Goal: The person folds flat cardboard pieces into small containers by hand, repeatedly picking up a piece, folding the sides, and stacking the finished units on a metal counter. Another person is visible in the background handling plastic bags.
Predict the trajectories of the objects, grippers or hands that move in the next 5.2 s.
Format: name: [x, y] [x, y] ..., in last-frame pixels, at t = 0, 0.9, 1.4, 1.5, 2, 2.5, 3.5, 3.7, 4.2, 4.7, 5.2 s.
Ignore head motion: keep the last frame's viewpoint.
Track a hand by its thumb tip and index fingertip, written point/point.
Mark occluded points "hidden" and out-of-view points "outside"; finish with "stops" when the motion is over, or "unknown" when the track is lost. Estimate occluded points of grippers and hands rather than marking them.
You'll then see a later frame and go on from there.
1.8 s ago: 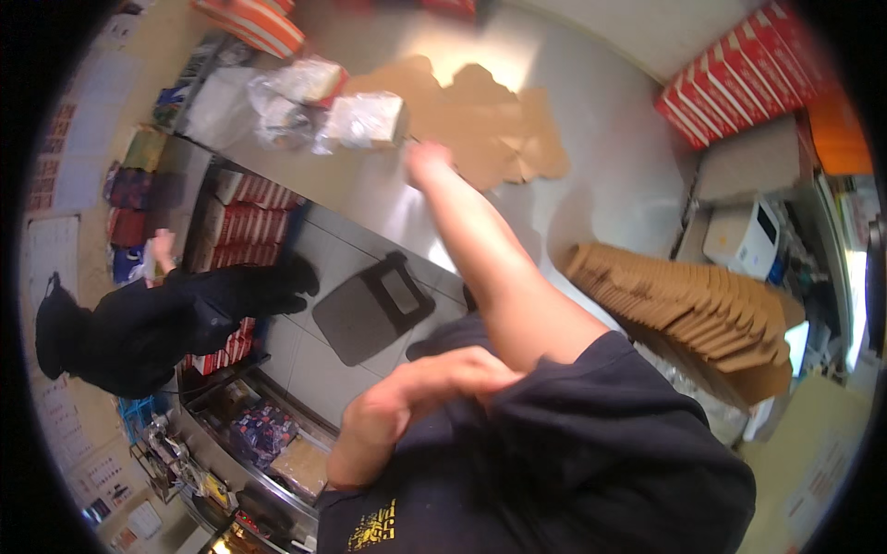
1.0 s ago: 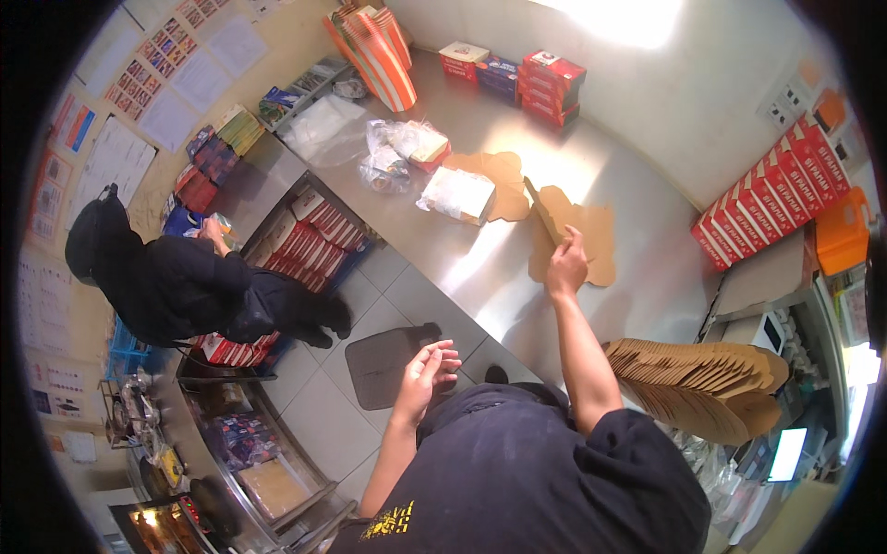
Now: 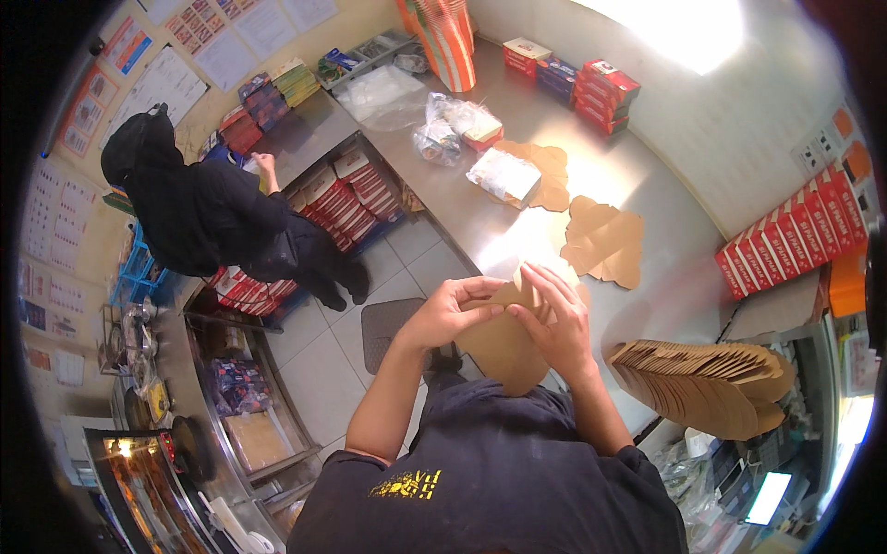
brown die-cut cardboard container piece: [510, 339] [484, 300] [487, 353] [492, 350] [511, 337] [528, 283] [446, 300] [415, 340] [422, 336] [382, 344] [375, 328]
left hand: [500, 312]/[510, 290] [445, 253]/[436, 258] [478, 332]/[492, 301] [482, 329]/[497, 301] [507, 298]/[510, 274] [503, 240]/[495, 236] [398, 300]/[385, 288] [385, 335]/[353, 327] [388, 331]/[386, 328] [343, 344]/[337, 341] [343, 348]/[329, 345]
right hand: [513, 307]/[525, 270] [502, 351]/[531, 282] [515, 326]/[514, 319] [524, 319]/[526, 312] [528, 291]/[547, 292] [538, 313]/[537, 306] [478, 312]/[474, 307] [445, 323]/[441, 314] [420, 311]/[407, 277] [433, 352]/[430, 344] [425, 342]/[429, 330]

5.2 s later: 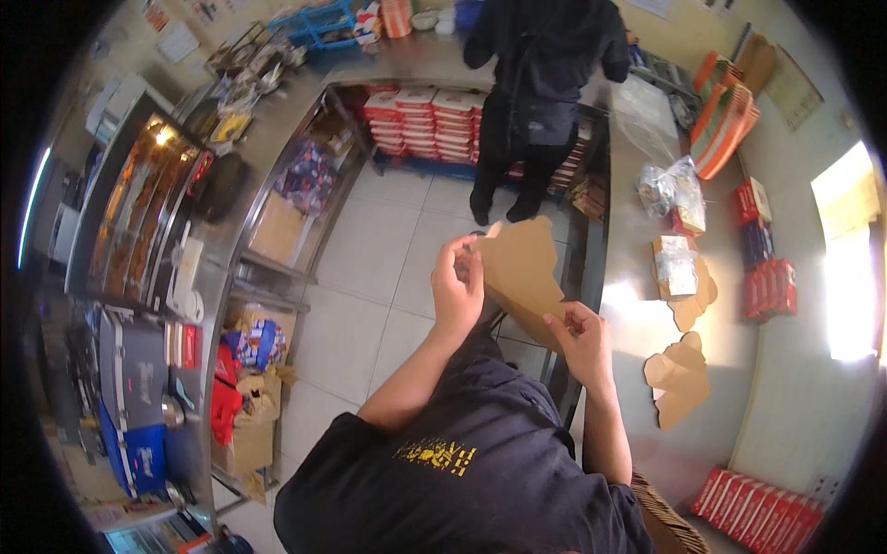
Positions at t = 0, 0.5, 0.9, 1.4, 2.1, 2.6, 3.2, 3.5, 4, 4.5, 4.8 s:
brown die-cut cardboard container piece: [523, 274] [542, 344] [566, 316] [556, 327] [592, 328] [607, 322] [660, 256] [672, 259] [684, 259] [702, 239] [702, 250]
left hand: [480, 260]/[472, 246] [552, 323]/[559, 304] [551, 293]/[544, 286] [570, 302]/[556, 276] [598, 318]/[596, 324] [618, 308]/[617, 314] [671, 247]/[665, 264] [680, 248]/[674, 267] [693, 250]/[680, 267] [698, 232]/[699, 242] [706, 240]/[704, 247]
right hand: [546, 325]/[554, 318] [563, 327]/[573, 315] [569, 323]/[591, 304] [592, 322]/[597, 311] [612, 329]/[625, 326] [630, 328]/[638, 326] [677, 271]/[677, 269] [687, 275]/[690, 276] [681, 265]/[703, 269] [699, 251]/[699, 255] [700, 262]/[698, 273]

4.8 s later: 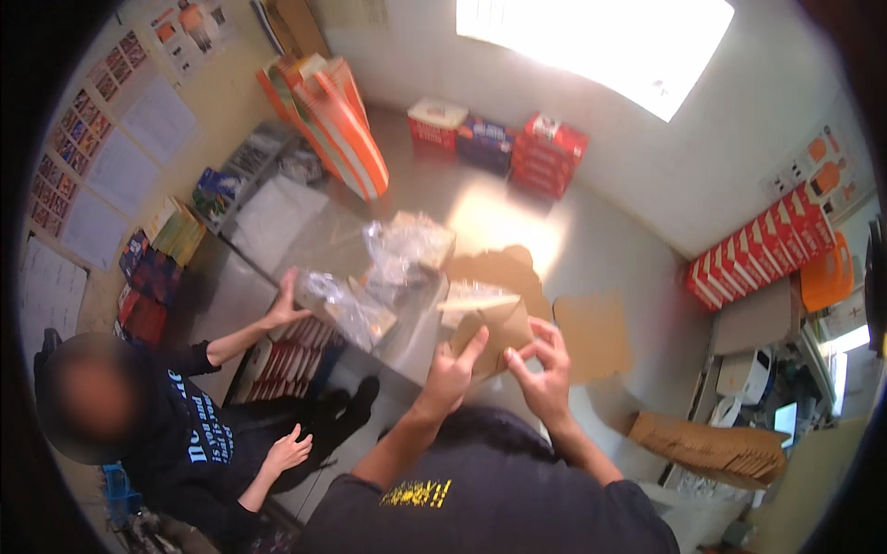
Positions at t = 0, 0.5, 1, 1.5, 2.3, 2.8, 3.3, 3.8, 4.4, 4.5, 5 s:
brown die-cut cardboard container piece: [492, 337] [498, 350] [498, 348] [500, 361] [483, 380] [565, 366] [626, 405] [637, 422] [619, 407] [616, 402] [619, 396]
left hand: [483, 331]/[486, 320] [482, 360]/[492, 335] [501, 403]/[513, 387] [500, 406]/[515, 365] [477, 403]/[490, 367] [560, 367]/[562, 362] [625, 404]/[630, 405] [638, 429]/[640, 425] [633, 411]/[634, 410] [630, 406]/[631, 406] [629, 396]/[628, 396]
right hand: [507, 353]/[517, 359] [519, 362]/[533, 323] [520, 363]/[526, 321] [511, 369]/[525, 317] [507, 380]/[510, 373] [560, 393]/[568, 399] [624, 435]/[625, 443] [637, 447]/[647, 442] [625, 433]/[625, 441] [622, 428]/[622, 436] [633, 424]/[632, 427]

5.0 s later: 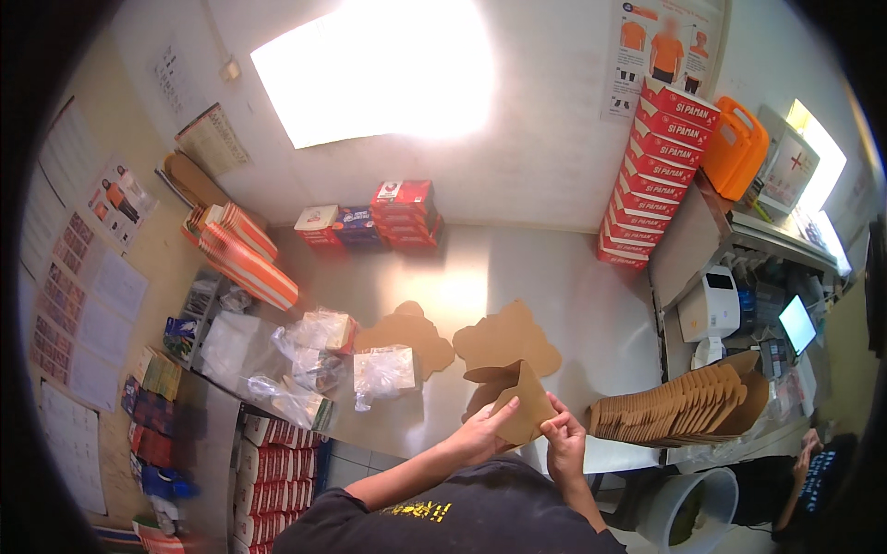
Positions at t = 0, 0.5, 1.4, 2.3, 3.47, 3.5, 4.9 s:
brown die-cut cardboard container piece: [511, 402] [513, 399] [527, 412] [538, 442] [516, 453] [518, 453] [531, 454]
left hand: [514, 399]/[529, 398] [518, 399]/[532, 395] [519, 409]/[537, 401] [535, 419]/[549, 422] [519, 441]/[525, 430] [518, 442]/[525, 432] [535, 479]/[541, 474]
right hand: [541, 424]/[547, 427] [545, 428]/[547, 420] [551, 431]/[563, 408] [564, 431]/[571, 426] [532, 448]/[543, 439] [529, 451]/[542, 442] [532, 485]/[555, 459]

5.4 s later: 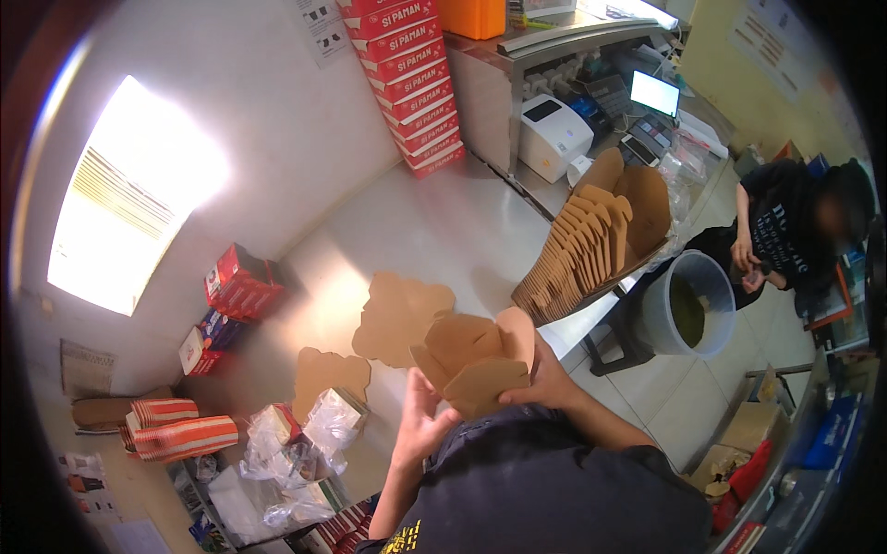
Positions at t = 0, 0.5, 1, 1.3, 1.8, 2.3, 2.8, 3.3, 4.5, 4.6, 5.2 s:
brown die-cut cardboard container piece: [474, 363] [478, 350] [563, 353] [687, 351] [702, 180] [672, 207] [665, 212] [651, 193] [652, 216] [650, 220] [621, 199]
left hand: [460, 402]/[436, 370] [479, 393]/[452, 336] [514, 392]/[500, 399] [605, 363]/[600, 376] [632, 290]/[590, 179] [639, 290]/[584, 209] [639, 294]/[585, 206] [633, 293]/[576, 209] [634, 303]/[595, 212] [637, 306]/[597, 216] [630, 297]/[567, 192]
right hand: [494, 398]/[505, 341] [501, 387]/[512, 331] [649, 416]/[644, 358] [692, 378]/[681, 324] [705, 203]/[735, 209] [669, 245]/[701, 243] [656, 266]/[677, 258] [661, 221]/[689, 220] [642, 281]/[606, 267] [639, 278]/[609, 265] [630, 256]/[606, 235]

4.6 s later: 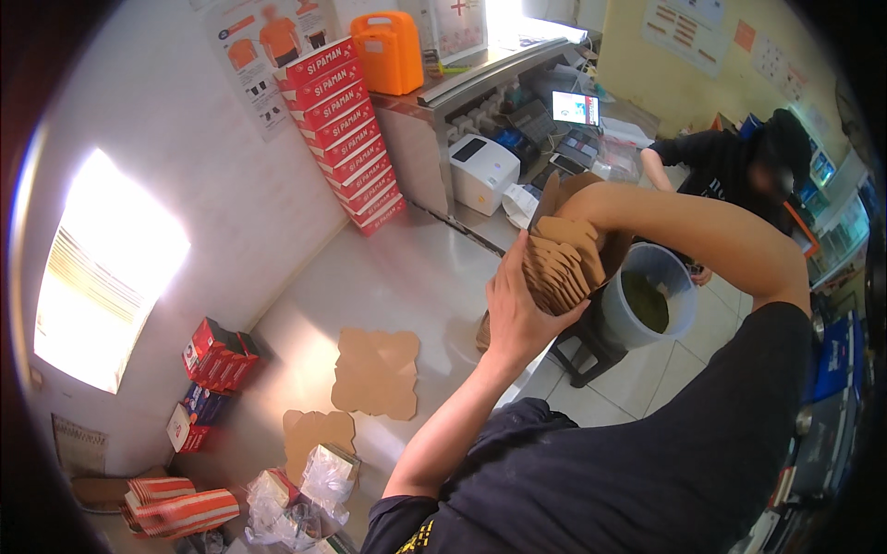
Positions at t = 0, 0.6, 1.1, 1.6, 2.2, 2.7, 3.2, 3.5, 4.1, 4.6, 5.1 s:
brown die-cut cardboard container piece: [572, 224] [538, 213] stops
brown die-cut cardboard container piece: [376, 373] [376, 373] [371, 371] [357, 371] [407, 383] [423, 416] [432, 418] [429, 411] [393, 394] [418, 410] [412, 396]
left hand: [577, 302]/[515, 232] [568, 296]/[487, 219] [416, 386]/[392, 376] [379, 381]/[379, 385] [378, 398]/[378, 400] [409, 417]/[374, 403] [399, 395]/[393, 382] [401, 387]/[396, 377] [366, 410]/[375, 386] [395, 409]/[385, 397] [407, 404]/[410, 386]
right hand: [577, 279]/[547, 276] [560, 260]/[535, 248] [669, 294]/[667, 287] [640, 376]/[639, 361] [447, 414]/[433, 367] [423, 405]/[419, 384] [419, 391]/[417, 383] [414, 378]/[413, 372] [440, 442]/[418, 438] [431, 390]/[424, 379] [425, 360]/[419, 350]

